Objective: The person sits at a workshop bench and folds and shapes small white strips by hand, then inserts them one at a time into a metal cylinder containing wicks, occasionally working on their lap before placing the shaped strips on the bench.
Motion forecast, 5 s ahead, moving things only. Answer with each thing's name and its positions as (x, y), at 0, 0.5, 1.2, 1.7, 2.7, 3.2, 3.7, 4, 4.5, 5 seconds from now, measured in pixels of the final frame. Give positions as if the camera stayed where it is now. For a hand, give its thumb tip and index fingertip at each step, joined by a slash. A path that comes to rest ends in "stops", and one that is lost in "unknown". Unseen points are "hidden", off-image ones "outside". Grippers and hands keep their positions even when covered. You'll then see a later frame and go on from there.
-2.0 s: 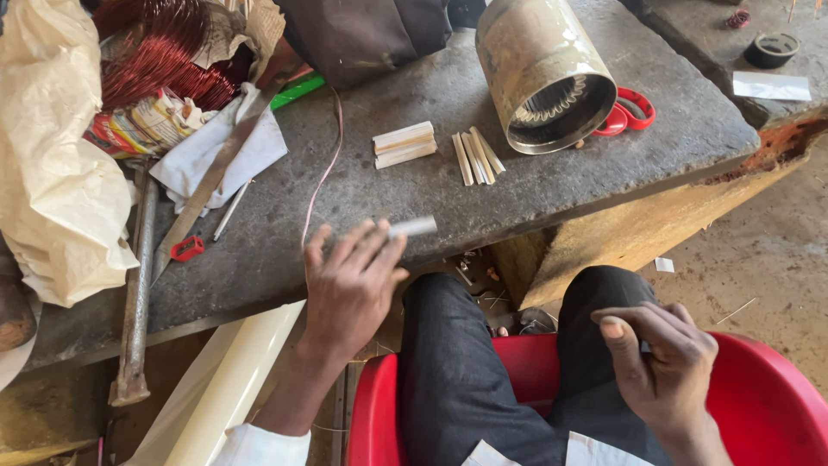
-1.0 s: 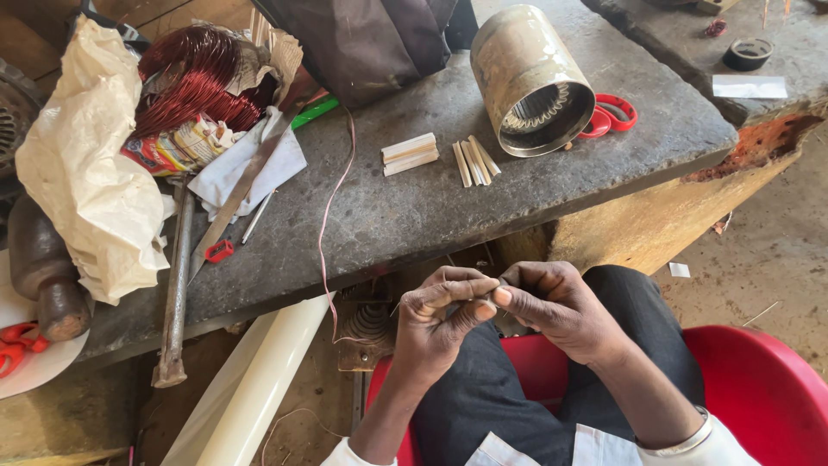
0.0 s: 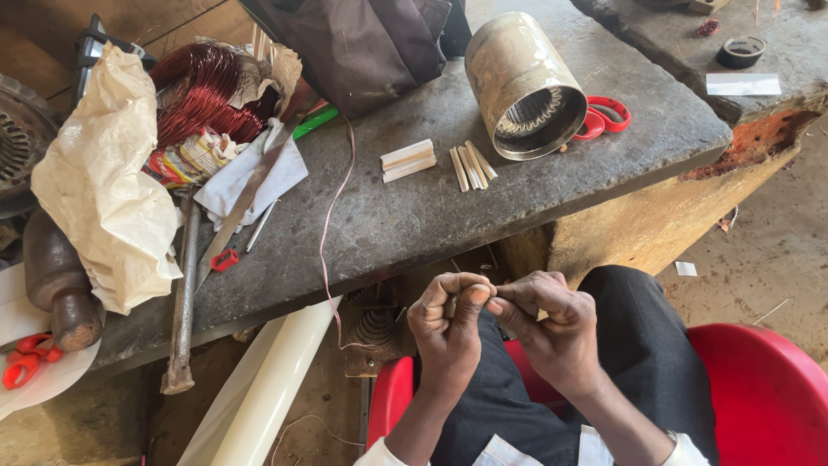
folded white paper strip: (492, 290) (478, 290) (478, 285) (471, 283) (492, 284) (487, 284) (483, 284) (460, 167) stops
left hand: (485, 288)/(484, 285) (484, 299)/(478, 287) (485, 296)/(481, 287) (489, 292)/(484, 284) (479, 289)/(488, 272) (484, 293)/(487, 295) (459, 253)/(467, 255) (461, 140)/(450, 156) (445, 253)/(407, 191) (448, 294)/(402, 204)
right hand: (489, 311)/(497, 294) (492, 313)/(493, 288) (497, 312)/(501, 290) (494, 310)/(496, 287) (513, 302)/(502, 289) (486, 307)/(490, 301) (493, 308)/(504, 306) (531, 310)/(539, 310) (568, 329)/(574, 330) (556, 302)/(563, 301)

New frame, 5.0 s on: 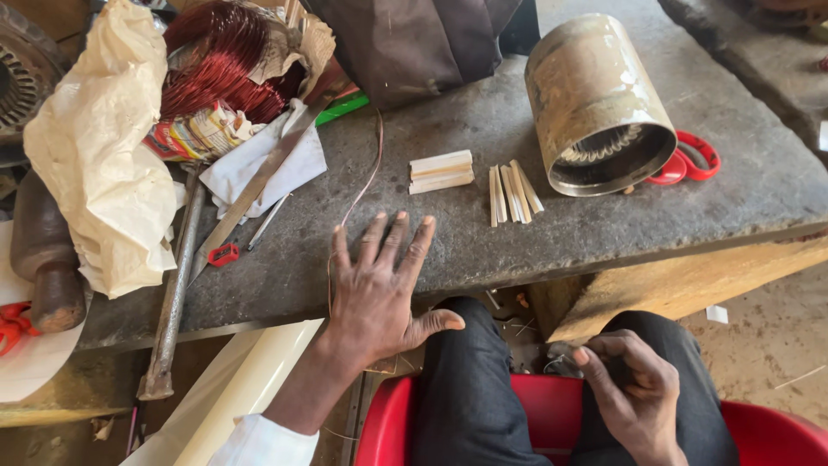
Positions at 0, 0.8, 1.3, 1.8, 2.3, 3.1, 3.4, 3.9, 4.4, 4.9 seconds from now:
folded white paper strip: hidden hidden (456, 188) (453, 286) (491, 307) (523, 314) (502, 321) (509, 336) (502, 350) (507, 349)
left hand: (460, 326)/(424, 216) (466, 280)/(445, 182) (479, 297)/(464, 188) (444, 296)/(440, 285) (498, 321)/(494, 314) (501, 337)/(505, 286) (498, 334)/(496, 310) (497, 343)/(496, 316) (487, 360)/(490, 335) (496, 370)/(494, 327)
right hand: (578, 351)/(585, 351) (589, 376)/(598, 378) (581, 373)/(589, 375) (567, 359)/(571, 358) (517, 341)/(513, 333) (558, 327)/(556, 333) (532, 339)/(537, 333) (541, 356)/(544, 350) (543, 363)/(517, 351) (539, 366)/(527, 350)

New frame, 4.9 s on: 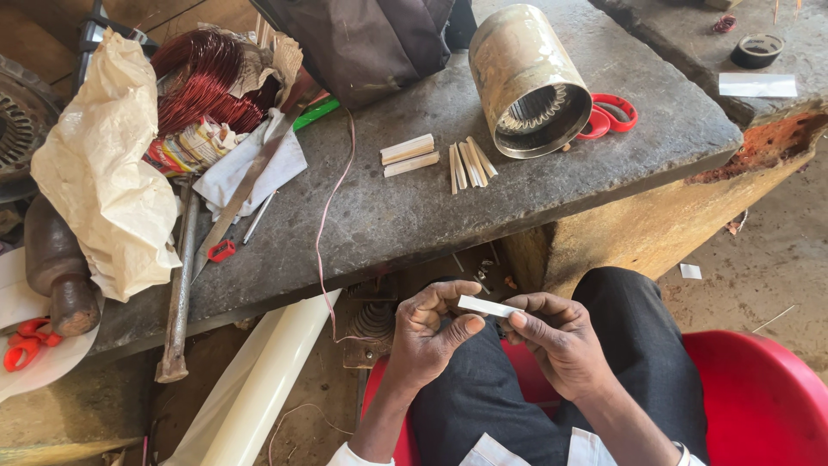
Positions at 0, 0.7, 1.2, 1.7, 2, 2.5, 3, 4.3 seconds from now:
folded white paper strip: (489, 307) (490, 306) (502, 319) (502, 306) (496, 294) (494, 294) (475, 294) (484, 293)
left hand: (480, 323)/(475, 287) (472, 309)/(470, 298) (482, 323)/(481, 316) (486, 330)/(484, 299) (474, 305)/(476, 278) (475, 306)/(478, 282) (472, 309)/(475, 288) (474, 297)/(472, 290)
right hand: (520, 318)/(508, 308) (518, 318)/(506, 308) (539, 304)/(516, 329) (536, 299)/(530, 316) (531, 291)/(524, 308) (523, 289)/(516, 304) (483, 313)/(481, 293) (477, 312)/(484, 301)

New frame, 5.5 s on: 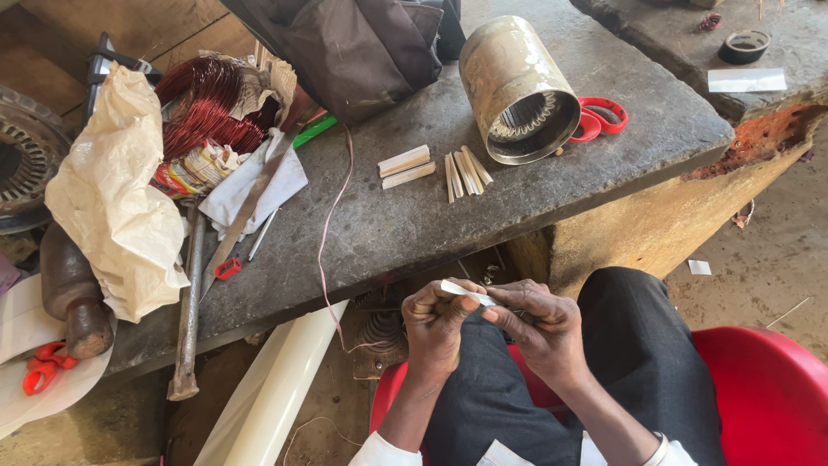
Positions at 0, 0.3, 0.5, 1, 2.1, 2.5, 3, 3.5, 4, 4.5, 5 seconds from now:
folded white paper strip: (468, 293) (463, 290) (462, 289) (474, 288) (470, 295) (474, 296) (514, 308) (527, 275) (548, 177) (553, 152) (543, 143)
left hand: (471, 302)/(468, 296) (473, 294)/(470, 296) (474, 292)/(472, 296) (466, 292)/(472, 282) (469, 300)/(464, 297) (465, 287)/(461, 291) (498, 293)/(495, 293) (516, 264)/(515, 258) (541, 145)/(564, 74) (557, 94)/(562, 87) (535, 85)/(547, 76)
right hand: (484, 318)/(484, 293) (483, 313)/(482, 292) (482, 311)/(484, 296) (488, 316)/(503, 304) (474, 308)/(473, 292) (484, 307)/(492, 297) (529, 323)/(539, 318) (526, 286)/(529, 273) (551, 190)/(560, 184) (554, 158)/(561, 152) (546, 153)/(553, 144)

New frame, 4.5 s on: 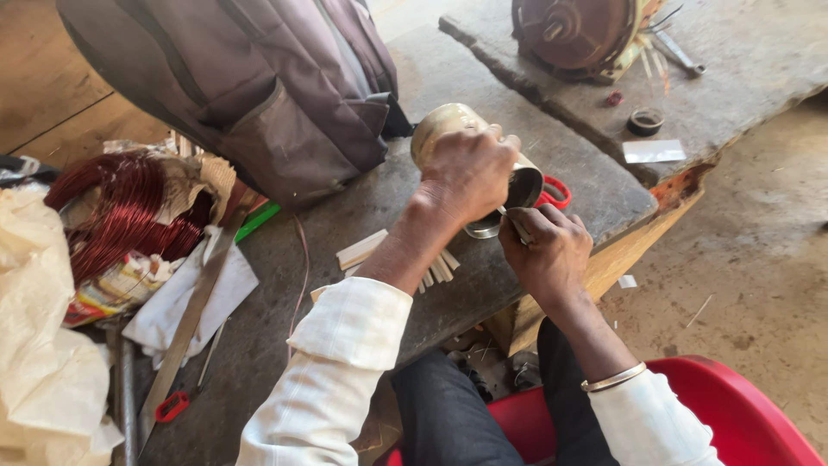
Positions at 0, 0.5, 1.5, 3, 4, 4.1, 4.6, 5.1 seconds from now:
left hand: (500, 163)/(502, 155) (479, 157)/(487, 147) (473, 158)/(487, 136) (479, 164)/(487, 138) (485, 164)/(492, 141) (486, 162)/(492, 142) (487, 163)/(492, 146) (490, 162)/(494, 149)
right hand: (506, 220)/(511, 215) (498, 216)/(503, 209) (493, 221)/(499, 209) (494, 223)/(498, 211) (495, 233)/(511, 212) (498, 238)/(514, 217) (500, 229)/(510, 215) (496, 225)/(511, 208)

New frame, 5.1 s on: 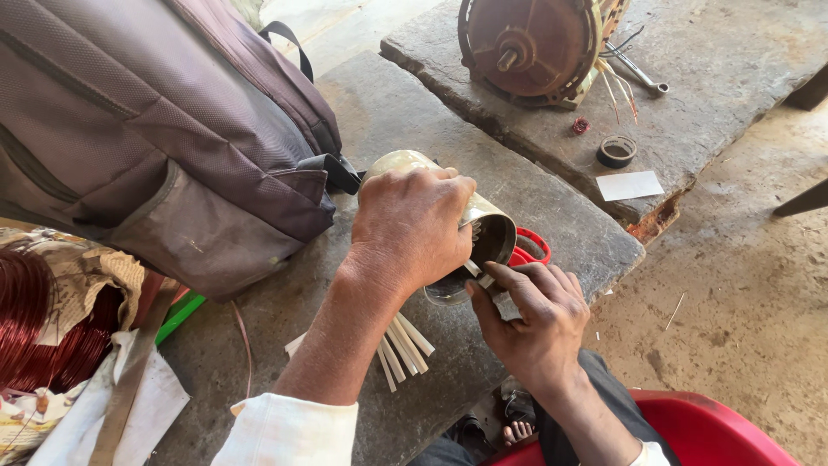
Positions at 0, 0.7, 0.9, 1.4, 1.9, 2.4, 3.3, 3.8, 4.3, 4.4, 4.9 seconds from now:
folded white paper strip: (474, 268) (461, 258) hidden hidden hidden hidden (449, 239) (450, 240) (465, 255) (467, 256) (692, 398)
left hand: (459, 216)/(460, 199) (453, 211)/(461, 186) (439, 200)/(456, 170) (422, 191)/(450, 168) (460, 250)/(467, 209) (450, 254)/(448, 209) (433, 197)/(428, 168) (435, 196)/(430, 167) (435, 196)/(429, 168) (436, 196)/(430, 167) (449, 230)/(444, 191)
right hand: (474, 285)/(489, 265) (496, 313)/(506, 286) (548, 405)/(553, 382) (576, 441)/(571, 425) (533, 353)/(542, 341) (467, 296)/(482, 274) (443, 253)/(456, 235) (449, 248)/(455, 241) (473, 272)/(484, 262) (473, 275)/(484, 263) (714, 445)/(756, 448)

